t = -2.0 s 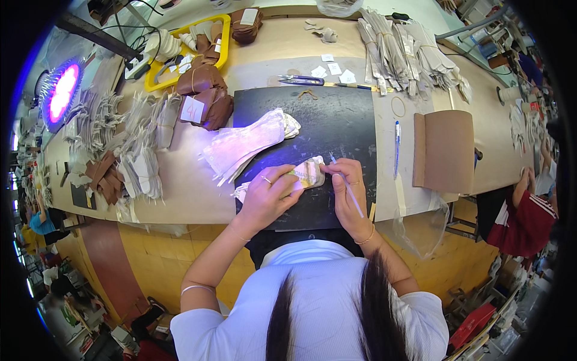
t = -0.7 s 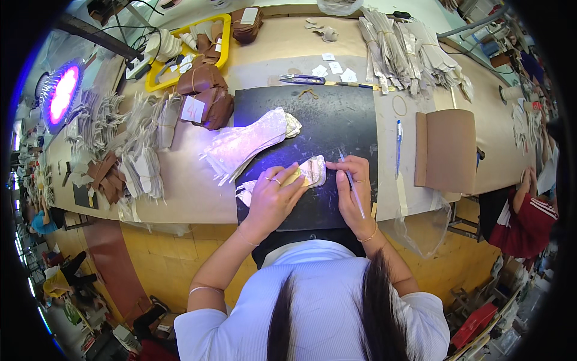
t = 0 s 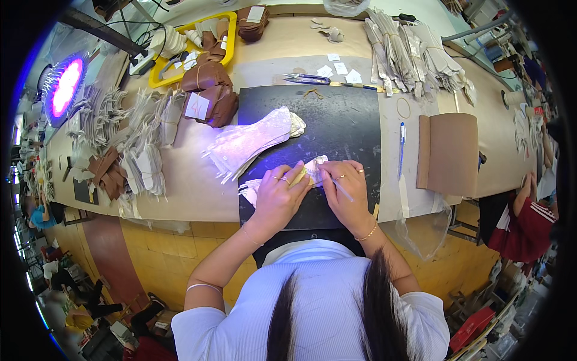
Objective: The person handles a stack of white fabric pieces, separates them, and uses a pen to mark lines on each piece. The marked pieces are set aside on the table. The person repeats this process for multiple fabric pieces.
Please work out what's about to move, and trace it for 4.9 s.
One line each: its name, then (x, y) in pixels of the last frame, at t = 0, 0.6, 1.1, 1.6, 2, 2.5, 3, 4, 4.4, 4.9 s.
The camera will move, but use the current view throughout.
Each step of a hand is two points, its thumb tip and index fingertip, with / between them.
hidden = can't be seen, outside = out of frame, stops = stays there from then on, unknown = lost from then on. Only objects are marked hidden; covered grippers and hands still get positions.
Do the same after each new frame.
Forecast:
clear blue marking pen: (339, 187) (354, 192) (348, 189) (346, 190) (359, 188) (356, 186) (340, 190) (361, 185) (353, 181) (345, 185)
yellowish pattern template: (296, 179) (296, 178) (286, 171) (227, 141) (277, 160) (296, 176) (298, 178) (302, 175) (303, 177) (250, 141)
white fabric piece: (307, 177) (307, 177) (284, 176) (238, 153) (254, 136) (254, 136) (254, 136) (254, 136) (254, 136) hidden
white fabric piece: hidden hidden (310, 179) (310, 179) (310, 179) (310, 179) (310, 179) (310, 179) (310, 179) (244, 149)
left hand: (308, 189)/(306, 176) (309, 188)/(305, 177) (294, 182)/(289, 164) (235, 156)/(227, 132) (286, 173)/(285, 159) (308, 190)/(310, 177) (308, 189)/(312, 176) (310, 187)/(314, 167) (307, 191)/(311, 175) (255, 154)/(252, 132)
right hand: (324, 172)/(321, 168) (333, 183)/(333, 174) (332, 179)/(333, 171) (332, 180)/(331, 172) (344, 178)/(340, 169) (344, 176)/(338, 168) (326, 179)/(326, 172) (344, 171)/(339, 165) (338, 171)/(333, 163) (332, 173)/(328, 167)

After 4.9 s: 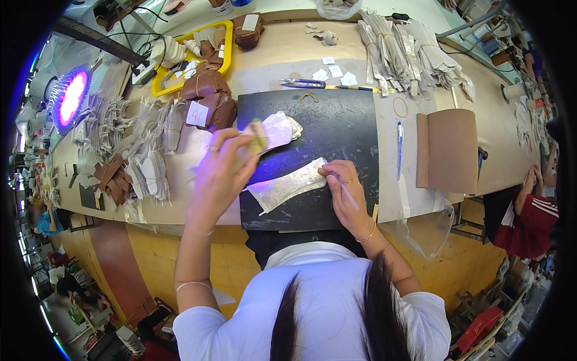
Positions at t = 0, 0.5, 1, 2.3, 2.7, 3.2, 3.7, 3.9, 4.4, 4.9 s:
clear blue marking pen: (343, 186) (355, 187) (353, 188) (347, 191) (324, 203) (321, 197) (327, 198) (324, 196) (324, 195) (328, 193)
yellowish pattern template: (247, 146) (292, 179) (296, 177) (299, 176) (289, 175) (224, 153) (260, 169) (285, 182) (289, 179) (290, 179)
white fabric piece: (243, 154) (253, 141) (253, 141) (253, 141) (253, 141) (253, 141) hidden hidden hidden hidden
white fabric piece: (288, 185) (288, 185) (288, 185) (288, 185) (294, 179) (217, 156) (250, 142) stops
left hand: (253, 158)/(249, 137) (302, 191)/(302, 177) (307, 190)/(309, 178) (306, 185)/(304, 159) (294, 187)/(290, 154) (231, 160)/(227, 126) (264, 178)/(267, 153) (289, 193)/(291, 178) (297, 189)/(300, 179) (296, 190)/(300, 178)
right hand: (329, 175)/(325, 169) (341, 177)/(337, 170) (338, 178)/(334, 171) (334, 182)/(331, 173) (314, 194)/(316, 181) (310, 192)/(313, 181) (314, 189)/(316, 178) stops

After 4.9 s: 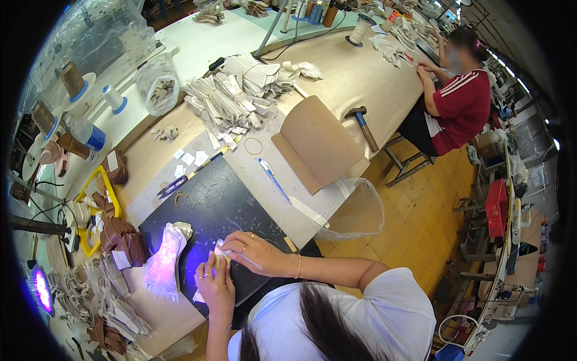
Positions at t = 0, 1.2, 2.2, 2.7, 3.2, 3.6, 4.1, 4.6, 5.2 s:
clear blue marking pen: (243, 256) (263, 236) (253, 265) (385, 299) (312, 250) (275, 222) (248, 200) (229, 217) (229, 217)
yellowish pattern template: (215, 264) (210, 267) (210, 266) (219, 266) (172, 270) (168, 255) (206, 280) (205, 296) (205, 296)
stack of white fabric pieces: (167, 258) (167, 258) (167, 258) (167, 258) (167, 258) (167, 258) (167, 258) (172, 259) (186, 261)
white fabric piece: (217, 258) (217, 258) (219, 259) (214, 272) (166, 265) (166, 253) (166, 260) hidden hidden
left hand: (226, 267)/(222, 257) (235, 265)/(227, 255) (231, 266)/(225, 258) (226, 266)/(217, 250) (180, 275)/(166, 257) (181, 254)/(169, 238) (241, 271)/(227, 250) (182, 260)/(166, 240) (199, 267)/(181, 250)
right hand: (230, 258)/(224, 250) (248, 232)/(242, 230) (235, 265)/(230, 257) (410, 345)/(398, 343) outside (409, 354)/(403, 347) (245, 187)/(253, 197) (209, 203)/(216, 191) (188, 193)/(191, 189)

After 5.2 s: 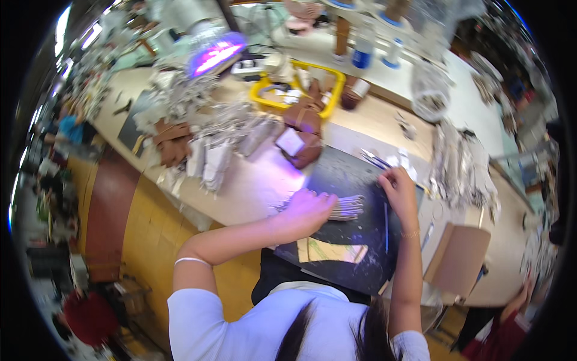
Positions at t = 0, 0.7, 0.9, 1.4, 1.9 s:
stack of white fabric pieces: (326, 208) (329, 224) (327, 228) (331, 229) (320, 248)
tan rubber band: (383, 177) (355, 224) (360, 230) (394, 215) (346, 236)
left hand: (321, 219)/(329, 196) (330, 233)/(340, 203) (325, 226)/(344, 214) (328, 227)/(351, 207) (335, 255)/(340, 218)
right hand: (380, 178)/(384, 179) (382, 218)/(377, 218) (387, 220)/(385, 220) (394, 221)/(395, 197) (344, 284)/(333, 237)

